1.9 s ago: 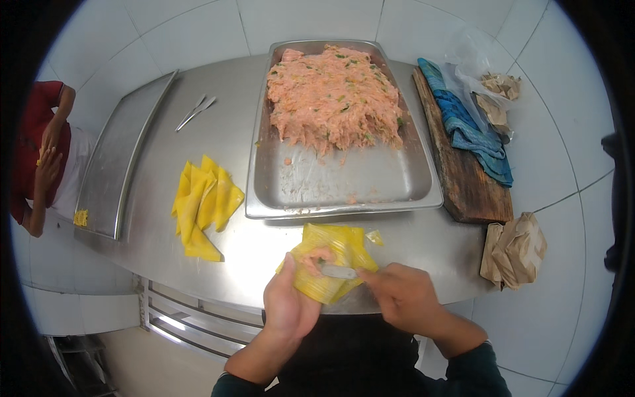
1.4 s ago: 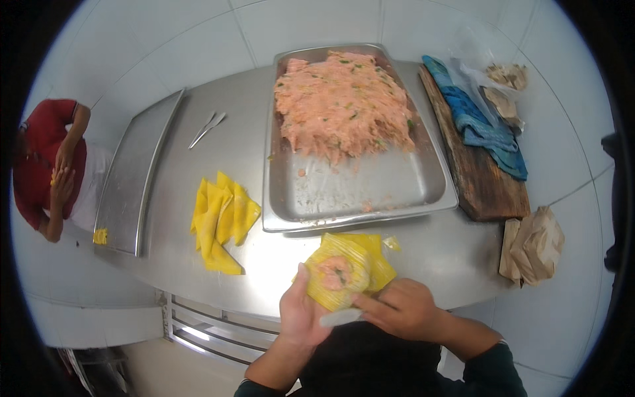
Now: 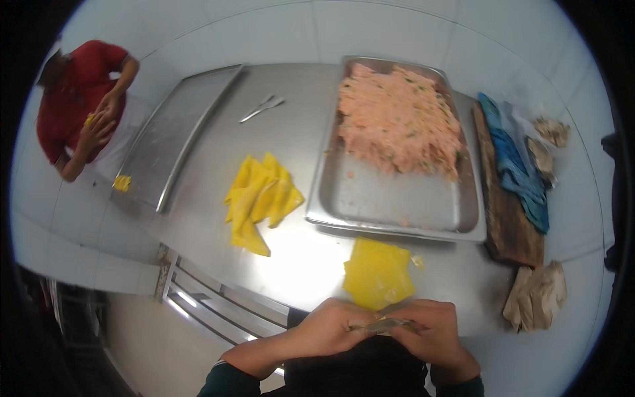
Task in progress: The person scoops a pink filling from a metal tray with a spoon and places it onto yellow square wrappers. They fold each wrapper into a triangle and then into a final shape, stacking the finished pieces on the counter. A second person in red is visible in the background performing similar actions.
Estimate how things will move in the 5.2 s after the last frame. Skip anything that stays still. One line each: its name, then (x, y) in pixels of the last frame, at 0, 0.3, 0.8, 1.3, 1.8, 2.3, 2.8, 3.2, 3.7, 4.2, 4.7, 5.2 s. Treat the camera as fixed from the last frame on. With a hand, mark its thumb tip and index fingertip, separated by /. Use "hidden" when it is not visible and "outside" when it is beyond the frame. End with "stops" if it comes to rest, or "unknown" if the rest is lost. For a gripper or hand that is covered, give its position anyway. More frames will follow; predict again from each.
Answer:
small flat metal spoon: (382, 326) (426, 292) (442, 285) (444, 211) (413, 157) (411, 212) (404, 204) (397, 238) (401, 261) (422, 171) (399, 247) (377, 308)
yellow wonton wrapper: (379, 275) (379, 275) (383, 271) (359, 265) (348, 267) (346, 269) (359, 273) (361, 273) (341, 261) (345, 268) stops
left hand: (372, 327)/(381, 316) (278, 236)/(256, 208) (382, 302)/(386, 294) (332, 251)/(351, 247) (330, 278)/(349, 246) (314, 253)/(348, 243) (340, 260)/(361, 250) (340, 254)/(366, 242) (315, 249)/(340, 238) (313, 251)/(343, 242) (323, 253)/(351, 244) (323, 258)/(352, 249)
right hand: (389, 329)/(390, 314) (422, 309)/(425, 292) (438, 303)/(440, 289) (458, 228)/(454, 212) (433, 168)/(422, 157) (427, 214)/(421, 210) (421, 209)/(415, 201) (424, 251)/(409, 236) (428, 283)/(418, 259) (439, 182)/(430, 171) (425, 263)/(414, 243) (398, 317)/(388, 301)

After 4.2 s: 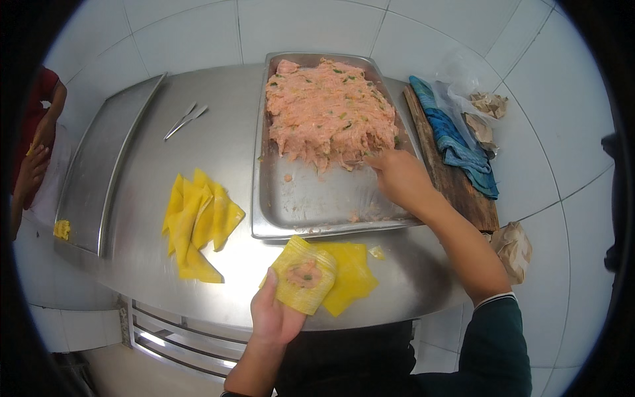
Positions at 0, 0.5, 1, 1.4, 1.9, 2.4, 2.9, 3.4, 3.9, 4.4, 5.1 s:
small flat metal spoon: (361, 162) (356, 244) (349, 309) (365, 314) (378, 291) (423, 266) (416, 300) (416, 254) (413, 249) (368, 168) (342, 155)
yellow wonton wrapper: (303, 275) (308, 274) (305, 277) (331, 293) (335, 304) (349, 296) (367, 299) (186, 219) stops
yellow wonton wrapper: (348, 278) (348, 278) (348, 278) (348, 278) (348, 278) (348, 278) (348, 278) (348, 278) (344, 279) (296, 277) (291, 277)
left hand: (267, 267)/(295, 250) (278, 267)/(304, 250) (280, 272)/(306, 255) (321, 292)/(347, 273) (359, 321)/(352, 288) (352, 301)/(350, 299) (364, 300)/(362, 292) (325, 297)/(318, 274) (332, 279)/(330, 271) (271, 267)/(288, 251) (266, 262)/(293, 251)
right hand: (381, 170)/(370, 160) (387, 254)/(370, 237) (373, 310)/(359, 299) (369, 309)/(373, 293) (377, 305)/(378, 293) (389, 305)/(389, 286) (378, 308)/(381, 292) (410, 273)/(409, 260) (419, 264)/(412, 253) (398, 187)/(388, 173) (366, 164)/(352, 155)

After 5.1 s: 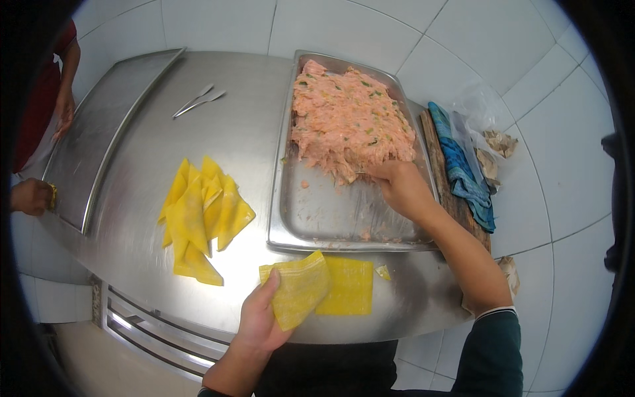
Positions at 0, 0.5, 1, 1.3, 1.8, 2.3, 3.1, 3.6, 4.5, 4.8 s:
small flat metal spoon: (359, 170) (365, 171) (352, 283) (345, 304) (357, 339) (385, 288) (409, 272) (378, 158) (378, 177) (382, 214)
yellow wonton wrapper: (297, 288) (298, 285) (318, 292) (313, 297) (309, 302) (314, 306) (213, 244) (151, 190) stops
left hand: (272, 269)/(299, 260) (271, 269)/(296, 258) (292, 282)/(318, 266) (293, 285)/(320, 272) (318, 288)/(341, 279) (368, 322)/(359, 297) (237, 260)/(221, 236) (354, 313)/(355, 299) (356, 302)/(353, 291) (354, 308)/(354, 300)
right hand: (382, 183)/(369, 171) (383, 187)/(372, 174) (384, 295)/(373, 278) (373, 319)/(363, 306) (360, 336)/(358, 325) (378, 310)/(380, 303) (417, 288)/(412, 267) (402, 171)/(394, 159) (397, 187)/(388, 178) (396, 207)/(388, 201)

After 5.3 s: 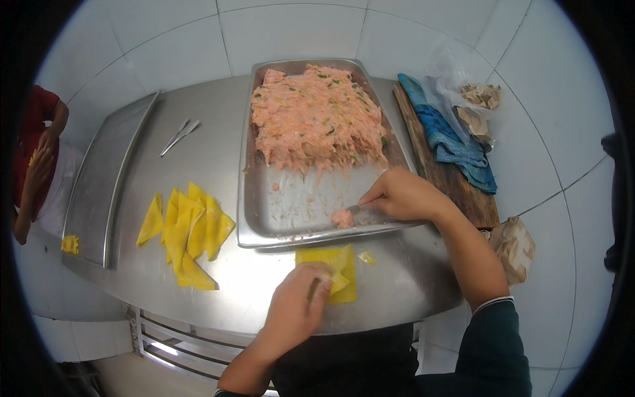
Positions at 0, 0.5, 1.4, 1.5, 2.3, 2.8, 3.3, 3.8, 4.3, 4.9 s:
small flat metal spoon: (357, 208) (348, 259) (331, 351) (327, 352) (368, 287) (365, 316) (406, 275) (395, 301) (417, 257) (397, 222)
yellow wonton wrapper: (335, 271) (310, 283) (310, 284) (318, 288) (325, 302) (328, 316) (338, 298) (345, 304) (153, 229) (153, 229)
yellow wonton wrapper: (319, 262) (319, 262) (319, 262) (319, 262) (319, 262) (319, 262) (319, 262) (319, 262) (319, 262) (314, 277)
left hand: (324, 283)/(325, 274) (276, 266)/(309, 262) (283, 288)/(304, 260) (292, 293)/(317, 265) (344, 317)/(338, 291) (353, 323)/(348, 307) (328, 303)/(326, 292) (335, 307)/(335, 295) (340, 303)/(336, 283) (279, 274)/(295, 257)
right hand: (374, 205)/(366, 201) (377, 266)/(357, 248) (348, 331)/(329, 320) (350, 332)/(327, 323) (356, 296)/(357, 285) (365, 313)/(361, 300) (370, 318)/(365, 284) (358, 310)/(363, 293) (393, 284)/(395, 265) (414, 242)/(408, 225)

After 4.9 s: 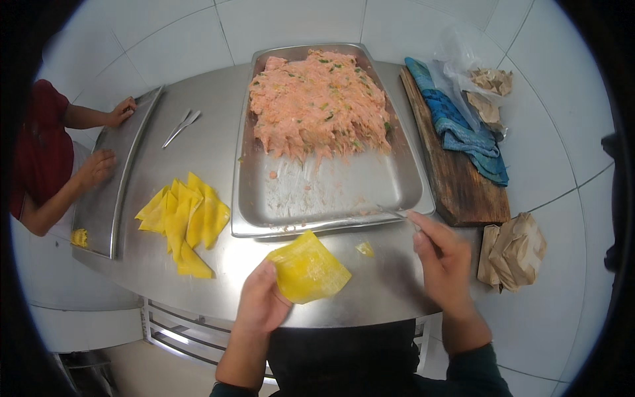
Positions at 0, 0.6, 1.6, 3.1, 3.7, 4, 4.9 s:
small flat metal spoon: (397, 213) (343, 134) (347, 178) (329, 341) (365, 303) (319, 330) (435, 256)
yellow wonton wrapper: (309, 269) (289, 276) (295, 276) (320, 287) (323, 306) (313, 316) (163, 178)
left hand: (273, 264)/(291, 247) (270, 270)/(294, 252) (272, 269)/(296, 250) (287, 276)/(321, 266) (335, 316)/(332, 295) (333, 326)/(326, 318) (276, 270)/(278, 262)
right hand: (414, 236)/(409, 217) (366, 141)/(355, 132) (365, 183)/(358, 178) (345, 320)/(337, 308) (353, 306)/(353, 290) (347, 325)/(339, 309) (449, 272)/(467, 255)

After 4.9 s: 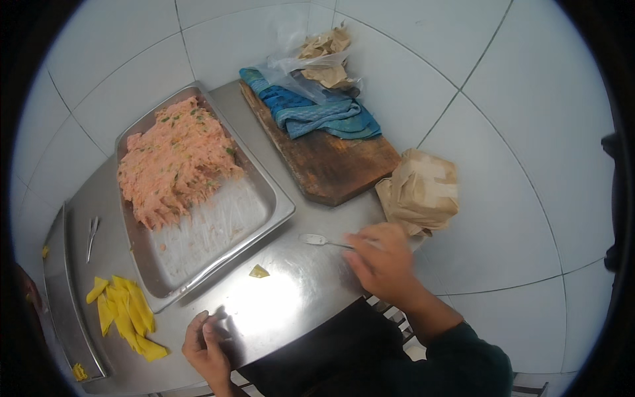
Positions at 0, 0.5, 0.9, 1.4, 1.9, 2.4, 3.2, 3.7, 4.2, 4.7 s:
taped brown paper packet: (424, 190) (425, 184) (434, 189) (274, 323) (269, 324) (261, 317) (270, 335) (276, 337) (281, 340) (276, 318)
left hand: (206, 324)/(206, 316) (211, 324)/(211, 317) (220, 325)/(223, 317) (260, 332)/(239, 304) (255, 331)/(236, 308) (242, 332)/(230, 310) (227, 337)/(249, 320) (253, 345)/(256, 318) (258, 338)/(259, 317) (284, 335)/(243, 304)
right hand: (354, 251)/(360, 227) (404, 201)/(454, 166) (418, 215)/(457, 173) (312, 353)/(288, 345) (304, 351)/(290, 343) (289, 350)/(283, 345) (296, 332)/(278, 295) (295, 327)/(290, 320) (306, 336)/(286, 324) (304, 316)/(287, 309)

